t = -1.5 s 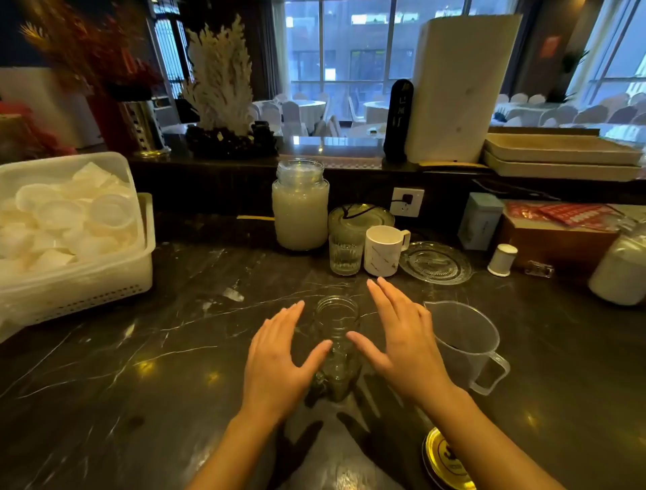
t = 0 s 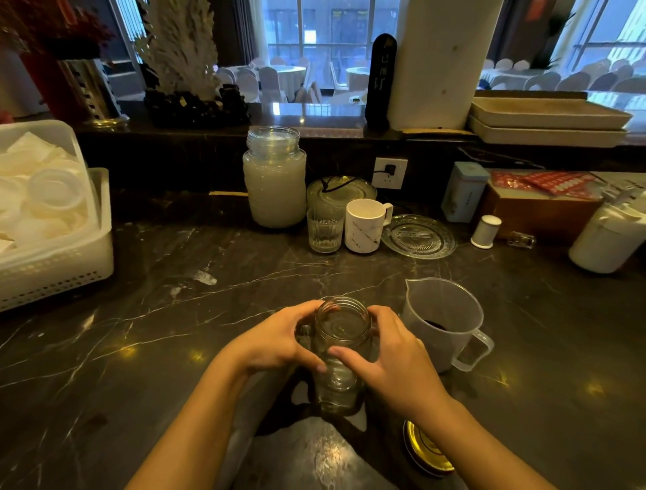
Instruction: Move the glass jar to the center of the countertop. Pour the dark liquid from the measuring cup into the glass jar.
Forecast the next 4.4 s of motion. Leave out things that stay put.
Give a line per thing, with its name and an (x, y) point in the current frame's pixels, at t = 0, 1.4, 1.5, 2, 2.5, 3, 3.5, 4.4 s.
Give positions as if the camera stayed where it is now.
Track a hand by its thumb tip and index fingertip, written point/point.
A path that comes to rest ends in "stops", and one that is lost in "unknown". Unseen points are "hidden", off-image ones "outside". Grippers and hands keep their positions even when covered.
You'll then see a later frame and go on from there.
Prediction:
clear glass jar with handle: (340, 356) (350, 355) (349, 354) (347, 353) (350, 353) (349, 354) (352, 345) (352, 345)
translucent plastic measuring cup: (441, 323) (437, 326) (441, 326) (447, 317) (435, 295) (411, 276) (391, 273) (374, 276)
left hand: (329, 368)/(344, 308) (341, 372)/(350, 308) (341, 373)/(346, 304) (311, 324)/(317, 328) (320, 322)/(321, 351) (319, 321)/(329, 340) (324, 321)/(326, 350) (324, 320)/(325, 348)
right hand: (330, 348)/(354, 307) (473, 337)/(466, 348) (477, 333)/(470, 342) (495, 291)/(485, 302) (469, 250)/(461, 262) (414, 228)/(407, 231) (381, 226)/(380, 230) (347, 262)/(360, 249)

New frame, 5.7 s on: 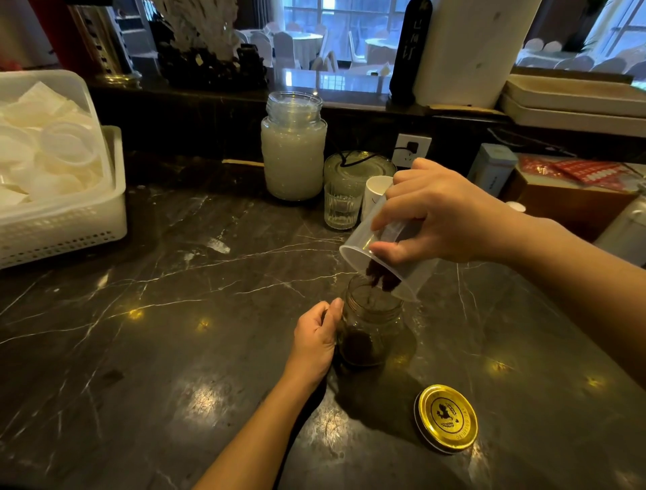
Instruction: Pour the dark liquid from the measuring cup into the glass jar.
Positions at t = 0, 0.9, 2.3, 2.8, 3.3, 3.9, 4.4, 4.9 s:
translucent plastic measuring cup: (394, 253) (394, 249) (390, 245) (394, 242) (394, 238) (394, 247) (392, 250) (414, 254)
right hand: (366, 249)/(374, 238) (370, 253)/(378, 242) (370, 260)/(374, 247) (374, 260)/(376, 243) (380, 269)/(383, 248) (381, 288)/(380, 269) (382, 296)/(379, 275) (426, 249)/(428, 227)

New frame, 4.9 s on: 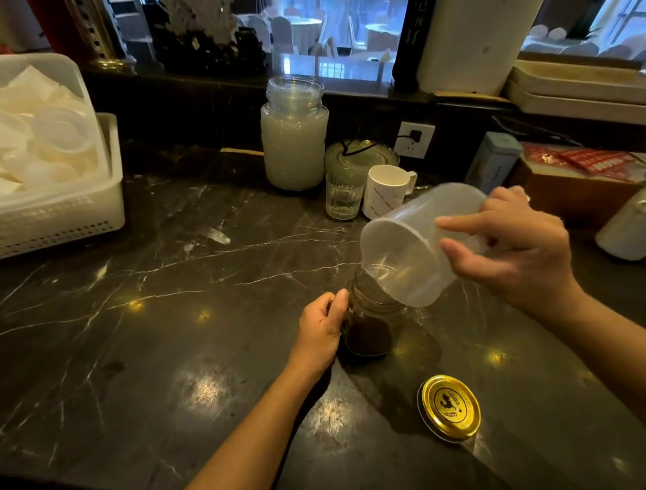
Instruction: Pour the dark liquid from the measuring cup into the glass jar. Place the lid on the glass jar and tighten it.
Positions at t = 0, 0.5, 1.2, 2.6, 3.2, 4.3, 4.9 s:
clear glass jar with handle: (372, 315) (375, 312) (374, 313) (375, 330) (375, 333) stops
translucent plastic measuring cup: (422, 243) (459, 276) (465, 294) (473, 292) stops
gold metal jar lid: (449, 407) (449, 407) (449, 407) (464, 357) (404, 295) (386, 297) (383, 301)
left hand: (348, 288)/(340, 321) (346, 283)/(346, 308) (345, 285)/(350, 307) (336, 301)/(342, 328) (399, 358)/(359, 284) stops
right hand: (435, 238)/(436, 216) (515, 252)/(508, 270) (521, 285)/(509, 293) (437, 379)/(447, 325) (379, 321)/(387, 267) (382, 328)/(352, 270) (393, 334)/(336, 273)

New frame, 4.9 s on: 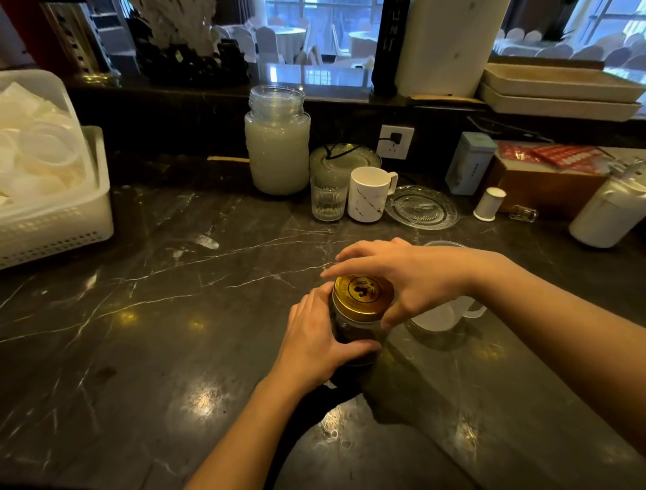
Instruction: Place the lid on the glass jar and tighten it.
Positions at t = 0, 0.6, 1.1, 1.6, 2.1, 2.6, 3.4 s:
left hand: (381, 344)/(344, 281) (380, 342)/(345, 282) (382, 344)/(349, 282) (382, 348)/(351, 281) (381, 350)/(365, 296) (372, 353)/(365, 293) (351, 301)/(339, 247)
right hand: (374, 323)/(317, 269) (371, 321)/(323, 282) (338, 311)/(343, 264) (349, 332)/(322, 274) (333, 317)/(334, 280) (338, 325)/(338, 281) (342, 284)/(345, 235)

